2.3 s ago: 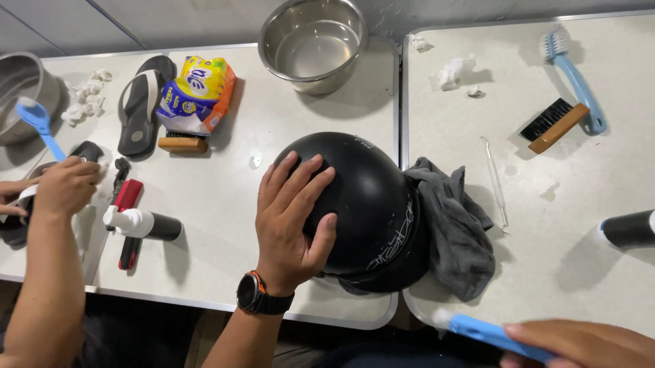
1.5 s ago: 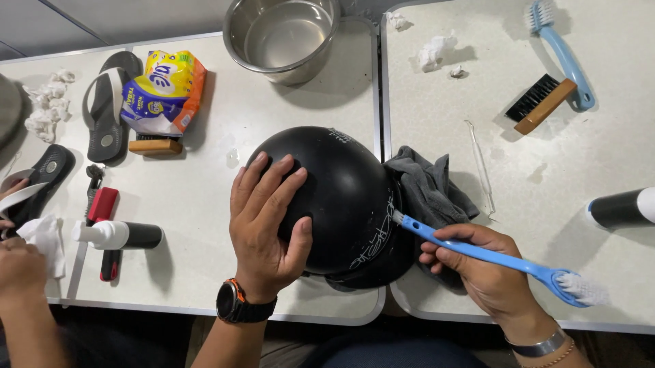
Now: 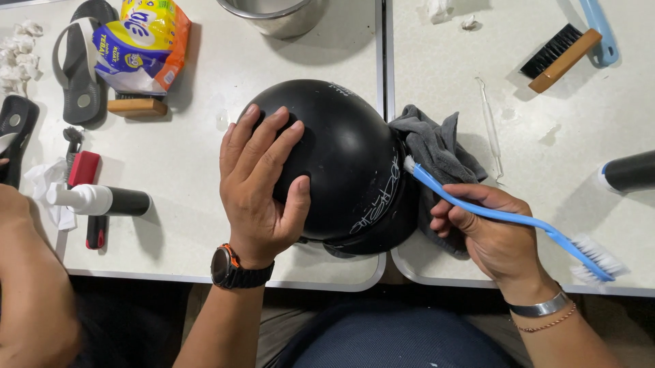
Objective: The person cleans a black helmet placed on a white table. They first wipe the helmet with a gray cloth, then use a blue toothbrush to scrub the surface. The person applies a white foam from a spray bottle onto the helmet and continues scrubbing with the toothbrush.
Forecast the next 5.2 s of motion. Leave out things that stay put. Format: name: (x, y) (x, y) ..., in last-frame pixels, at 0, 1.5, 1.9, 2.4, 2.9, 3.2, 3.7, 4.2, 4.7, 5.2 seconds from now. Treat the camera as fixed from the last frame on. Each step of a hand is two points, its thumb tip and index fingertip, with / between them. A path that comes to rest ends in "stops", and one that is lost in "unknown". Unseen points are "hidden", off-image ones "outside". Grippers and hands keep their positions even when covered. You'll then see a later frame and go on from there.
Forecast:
long blue double-ended brush: (512, 219) (547, 200) (578, 227) (505, 279) (529, 249) (534, 243) (547, 216) (554, 189) (548, 183) (549, 186)
right hand: (451, 212)/(445, 189) (493, 204)/(470, 193) (493, 225)/(474, 205) (399, 255)/(394, 231) (409, 239)/(403, 222) (410, 240)/(407, 226) (421, 217)/(416, 204) (425, 197)/(420, 188) stops

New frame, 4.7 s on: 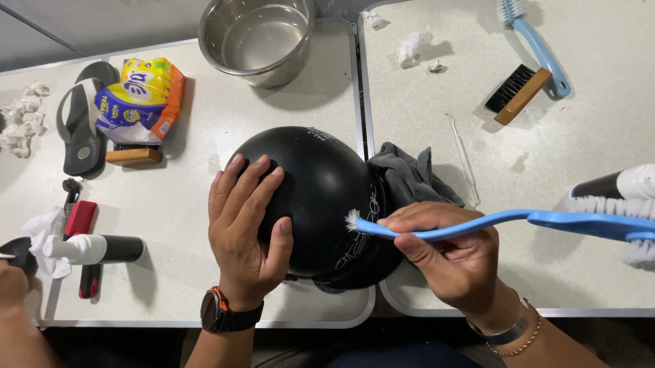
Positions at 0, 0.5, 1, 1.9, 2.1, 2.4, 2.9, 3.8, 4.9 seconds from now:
long blue double-ended brush: (507, 216) (508, 218) (506, 220) (492, 225) (489, 227) (485, 223) (491, 213) (491, 199) (466, 177)
right hand: (399, 231)/(393, 225) (398, 232)/(396, 227) (403, 234)/(400, 227) (409, 235)/(407, 226) (409, 237)/(407, 225) (408, 232)/(407, 223) (406, 220)/(404, 213) (400, 220)/(398, 210) (425, 198)/(421, 193)

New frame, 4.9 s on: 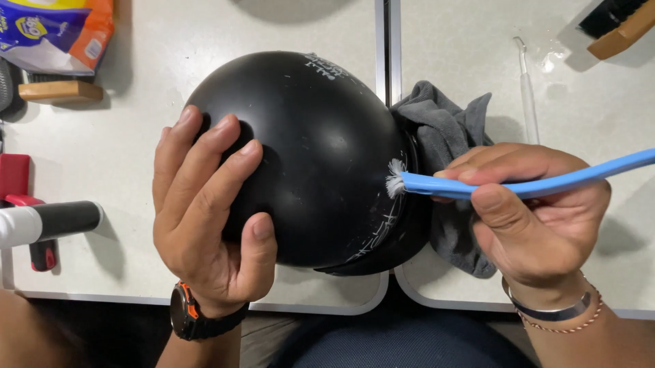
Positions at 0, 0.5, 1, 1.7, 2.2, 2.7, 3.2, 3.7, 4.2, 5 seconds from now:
long blue double-ended brush: (583, 177) (605, 178) (633, 186) (646, 170) (542, 203) (542, 203) (542, 203) (542, 203) (534, 182) hidden
black foam bottle with white pump: outside outside outside outside outside (599, 191) (391, 185) outside outside outside
left hand: (261, 217)/(254, 147) (258, 207)/(259, 144) (258, 208)/(255, 144) (258, 209)/(257, 144) (259, 212)/(260, 147) (253, 208)/(254, 148) (241, 211)/(242, 150) (243, 211)/(247, 145) (244, 208)/(248, 141) (246, 213)/(245, 150)
right hand: (482, 187)/(472, 176) (462, 192)/(459, 181) (451, 184)/(452, 179) (554, 224)/(545, 236) outside (584, 246)/outside (379, 226)/(351, 175) outside (494, 227)/(517, 196) (379, 264)/(389, 259)

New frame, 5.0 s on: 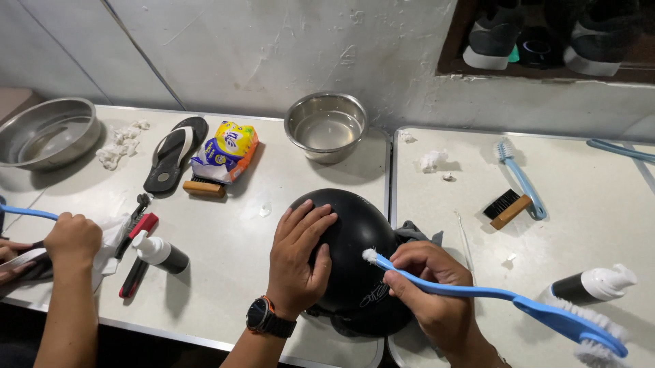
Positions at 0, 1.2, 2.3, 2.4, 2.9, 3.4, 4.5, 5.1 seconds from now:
long blue double-ended brush: (491, 292) (487, 266) (485, 265) (492, 254) (485, 254) (477, 253) (487, 234) (477, 227)
right hand: (386, 275)/(392, 271) (393, 271)/(398, 269) (392, 273)/(398, 273) (394, 267)/(403, 264) (385, 268)/(394, 267) (378, 273)/(386, 271) (399, 259)/(408, 255) (383, 257)/(391, 248)

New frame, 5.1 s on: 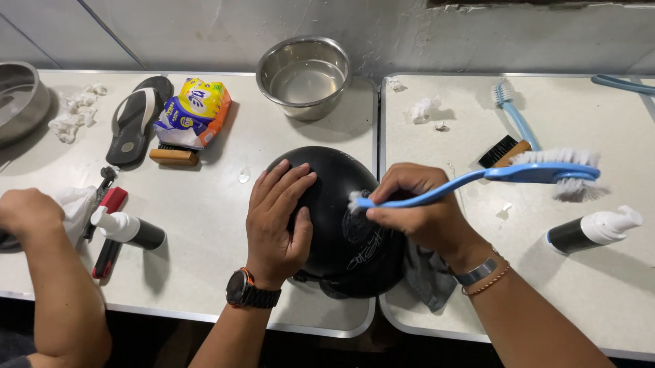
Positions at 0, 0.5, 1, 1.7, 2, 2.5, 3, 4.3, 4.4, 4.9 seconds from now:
long blue double-ended brush: (473, 176) (469, 174) (467, 179) (489, 205) (482, 245) (481, 271) (450, 306) (463, 300) (460, 304) (486, 282)
right hand: (368, 217)/(377, 207) (363, 217)/(373, 208) (356, 221)/(366, 217) (377, 220)/(392, 211) (393, 247)/(393, 232) (407, 244)/(408, 230) (372, 273)/(373, 263) (376, 273)/(376, 267) (375, 274)/(375, 267) (407, 264)/(406, 255)

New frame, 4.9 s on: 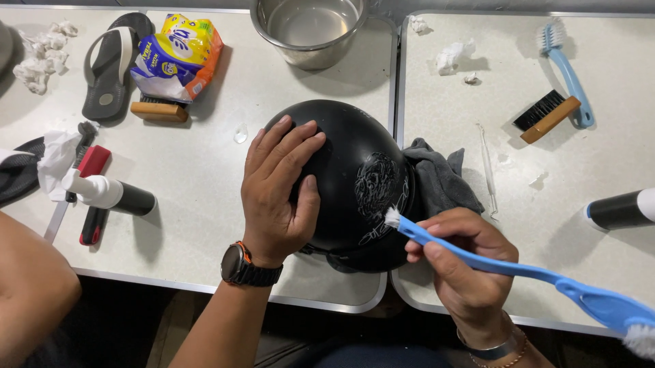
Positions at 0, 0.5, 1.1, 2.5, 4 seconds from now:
long blue double-ended brush: (527, 271) (507, 280) (501, 279) (502, 273) (503, 273)
right hand: (429, 244)/(429, 233) (412, 255)/(411, 242) (418, 248)/(413, 235) (415, 239)/(408, 232) (419, 240)/(414, 232)

